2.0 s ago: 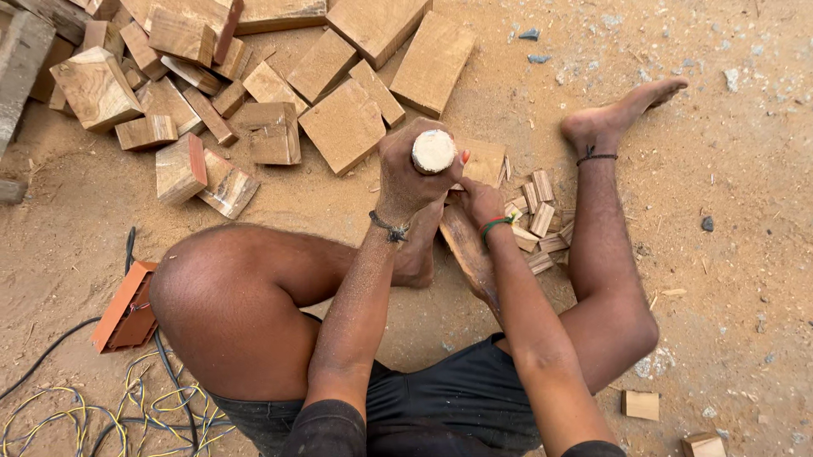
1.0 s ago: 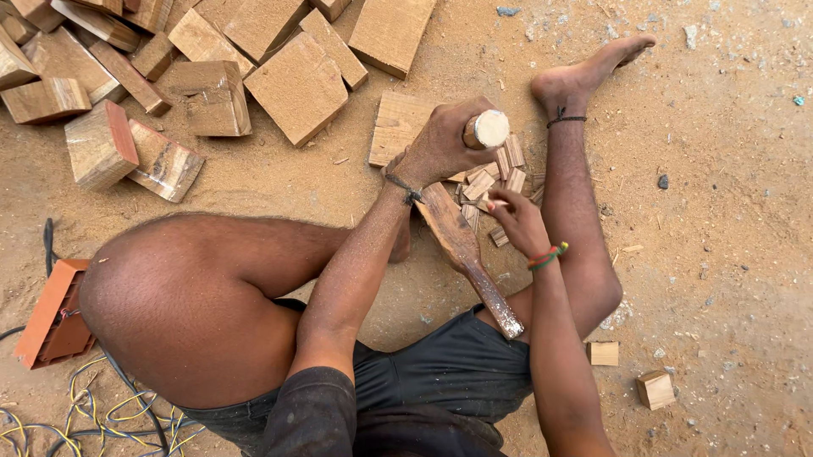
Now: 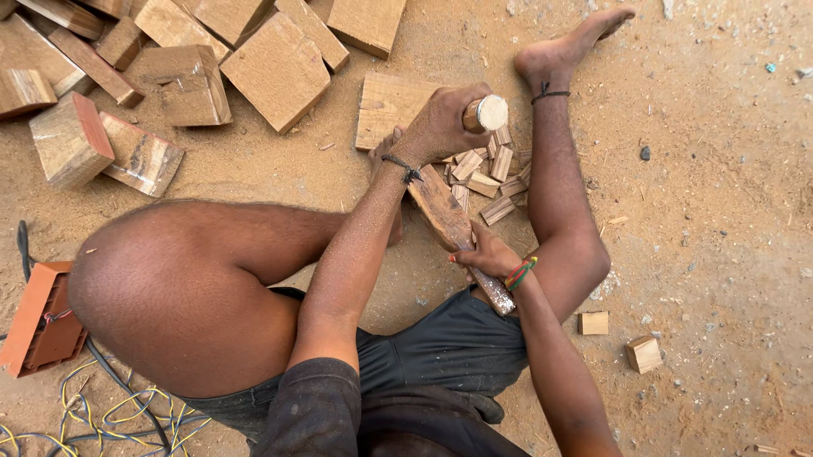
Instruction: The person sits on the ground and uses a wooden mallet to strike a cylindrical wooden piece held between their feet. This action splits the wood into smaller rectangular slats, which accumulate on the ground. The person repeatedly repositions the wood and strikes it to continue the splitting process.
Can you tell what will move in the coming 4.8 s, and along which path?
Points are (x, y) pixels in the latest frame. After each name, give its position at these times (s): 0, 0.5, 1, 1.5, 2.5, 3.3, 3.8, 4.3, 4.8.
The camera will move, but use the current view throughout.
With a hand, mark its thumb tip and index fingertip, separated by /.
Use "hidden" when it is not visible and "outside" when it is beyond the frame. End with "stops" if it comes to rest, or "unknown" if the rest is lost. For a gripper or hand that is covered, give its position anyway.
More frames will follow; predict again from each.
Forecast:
wide chisel with round wooden handle: (480, 118) (476, 112) (487, 127) (483, 139) (482, 105) (445, 95) (476, 134) (477, 135) (466, 132)
paddle-shaped wooden mallet: (459, 237) (621, 224) (743, 239) (544, 187) (631, 225) (665, 214) (713, 264) (552, 193) (591, 218)
left hand: (491, 133)/(493, 103) (495, 135)/(491, 106) (500, 145)/(501, 115) (494, 160)/(498, 128) (503, 111)/(495, 90) (473, 123)/(472, 90) (490, 158)/(491, 131) (486, 159)/(489, 135) (479, 149)/(476, 129)
right hand: (452, 258)/(465, 227) (569, 263)/(620, 224) (682, 200)/(720, 203) (542, 235)/(599, 185) (557, 250)/(578, 242) (566, 235)/(607, 224) (649, 226)/(702, 237) (533, 234)/(606, 195) (548, 253)/(622, 222)

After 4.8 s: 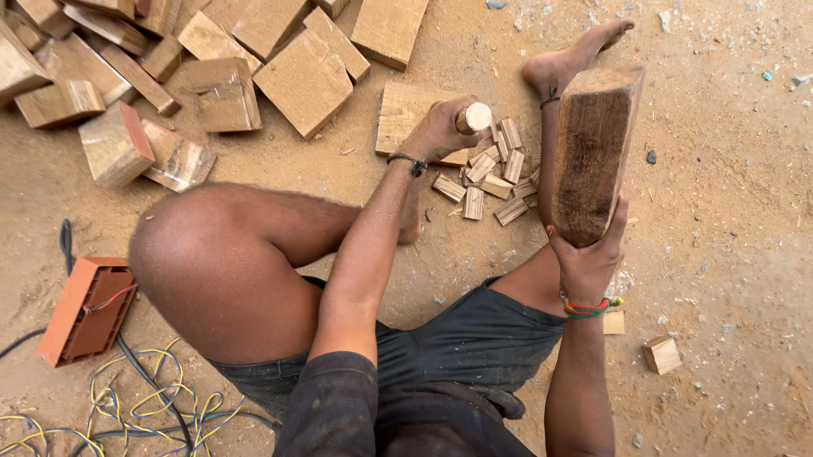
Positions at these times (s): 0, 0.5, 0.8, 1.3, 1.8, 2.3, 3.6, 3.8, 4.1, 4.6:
wide chisel with round wooden handle: (469, 122) (452, 118) (407, 105) (457, 88) (475, 109) (468, 111) (408, 70) (420, 73) stops
paddle-shaped wooden mallet: (589, 184) (626, 225) (633, 233) (621, 226) (622, 217) (700, 143) (472, 255) (474, 243) stops
thin wooden slat: hidden hidden (452, 139) (452, 139) (452, 139) (452, 139) (452, 139) (452, 139) (442, 138) (427, 137)
left hand: (481, 138)/(478, 118) (472, 129)/(464, 110) (435, 99)/(418, 87) (482, 92)/(471, 80) (488, 122)/(488, 95) (484, 127)/(479, 103) (442, 66)/(424, 60) (454, 67)/(435, 60) (460, 61)/(449, 49) (454, 61)/(441, 52)
right hand: (551, 229)/(620, 194) (568, 258)/(604, 247) (573, 257)/(600, 246) (576, 251)/(592, 244) (575, 242)/(597, 233) (610, 185)/(668, 171) (491, 260)/(483, 244) (480, 165)/(479, 153) (441, 147)/(439, 124) (428, 142)/(426, 134)

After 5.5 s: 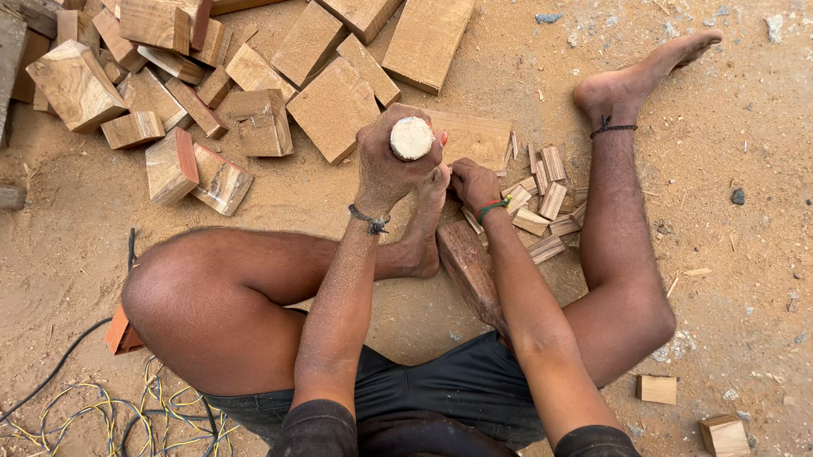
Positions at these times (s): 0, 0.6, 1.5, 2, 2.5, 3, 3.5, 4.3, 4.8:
wide chisel with round wooden handle: (410, 141) (417, 141) (466, 145) (476, 140) (476, 144) (476, 147) hidden hidden hidden
left hand: (444, 135)/(426, 123) (452, 135)/(437, 121) (486, 157)/(479, 133) (493, 159)/(488, 129) (491, 162)/(478, 113) (493, 164)/(489, 137) (490, 168)/(486, 127) (482, 172)/(479, 134) (485, 174)/(482, 134)
right hand: (450, 175)/(451, 169) (501, 152)/(499, 145) (527, 148)/(528, 142) (508, 70)/(520, 44) (382, 90)/(433, 110) outside/(452, 13) (399, 101)/(434, 128) (382, 91)/(430, 120) (388, 108)/(433, 146)

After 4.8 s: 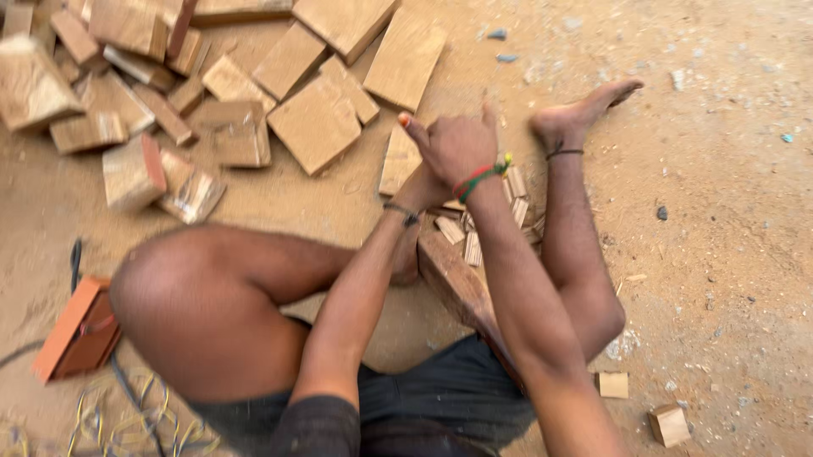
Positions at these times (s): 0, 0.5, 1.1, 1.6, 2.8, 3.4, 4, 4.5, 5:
wide chisel with round wooden handle: hidden (474, 176) (471, 180) (467, 176) (416, 116) (377, 82) (309, 68) (242, 55) (293, 138)
bunch of thin wooden slats: hidden hidden hidden hidden hidden hidden (518, 207) (505, 197) (509, 165)
left hand: (479, 185)/(478, 148) (487, 190)/(483, 165) (487, 198)/(484, 179) (482, 200)/(475, 182) (441, 117)/(426, 108) (405, 73)/(385, 67) unknown
right hand: (405, 117)/(438, 156) (542, 56)/(502, 89) (515, 83)/(484, 105) (460, 96)/(462, 124) (501, 138)/(492, 151) (486, 195)/(489, 194) (529, 200)/(523, 201) (498, 205)/(514, 189) (509, 176)/(511, 171)

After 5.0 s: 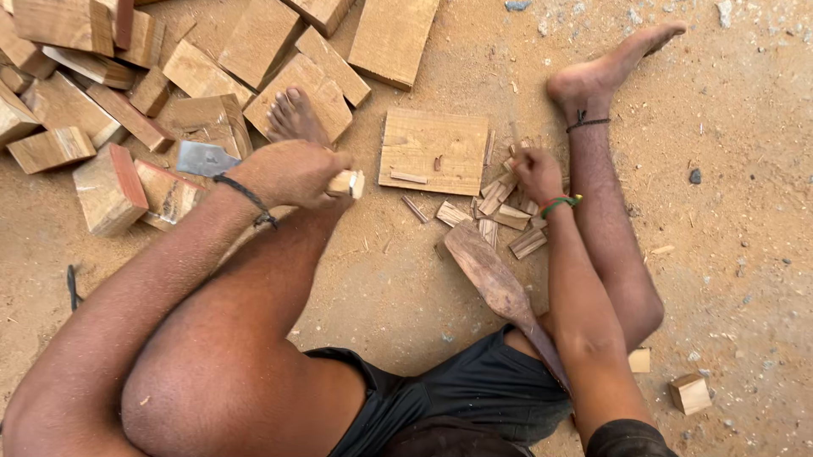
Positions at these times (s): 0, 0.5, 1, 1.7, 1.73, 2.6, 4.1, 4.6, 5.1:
wide chisel with round wooden handle: (273, 171) (274, 185) (267, 183) (263, 186) (262, 185) (271, 181) (290, 164) (303, 168) (296, 167)
bunch of thin wooden slats: (517, 152) (515, 196) (488, 189) (409, 211) (410, 215) (450, 248) (734, 413) hidden hidden
left hand: (339, 201)/(336, 178) (327, 207)/(331, 176) (326, 210)/(323, 181) (322, 205)/(319, 173) (322, 206)/(319, 174) (326, 199)/(320, 173) (322, 189)/(315, 154) (339, 191)/(331, 152) (337, 191)/(331, 160)
right hand: (518, 164)/(520, 158) (504, 198)/(521, 188) (478, 191)/(488, 182) (404, 217)/(413, 205) (405, 220)/(416, 208) (458, 236)/(442, 237) (704, 398)/(721, 394) (688, 328)/(702, 319) (536, 177)/(546, 174)

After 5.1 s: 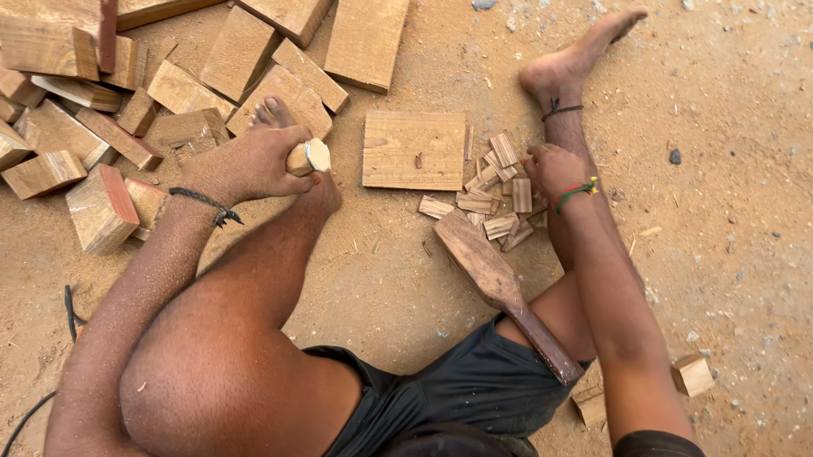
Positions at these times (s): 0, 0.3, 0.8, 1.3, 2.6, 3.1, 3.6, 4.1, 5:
wide chisel with round wooden handle: (273, 164) (271, 176) (259, 182) (251, 182) (279, 151) (288, 133) (356, 177) (336, 201) (310, 196)
small wooden stick: hidden (502, 152) (458, 112) (422, 169) (728, 133) hidden hidden hidden hidden
small brown wooden block: hidden hidden hidden hidden hidden hidden outside (445, 170) (429, 164)
left hand: (316, 185)/(308, 155) (313, 191)/(313, 161) (307, 200)/(308, 170) (307, 202)/(301, 174) (308, 175)/(300, 138) (327, 157)/(312, 124) (382, 203)/(377, 170) (361, 222)/(353, 195) (332, 216)/(323, 187)
right hand: (523, 160)/(533, 156) (498, 150)/(516, 139) (466, 124)/(471, 119) (416, 178)/(420, 177) (741, 151)/(752, 149) unknown

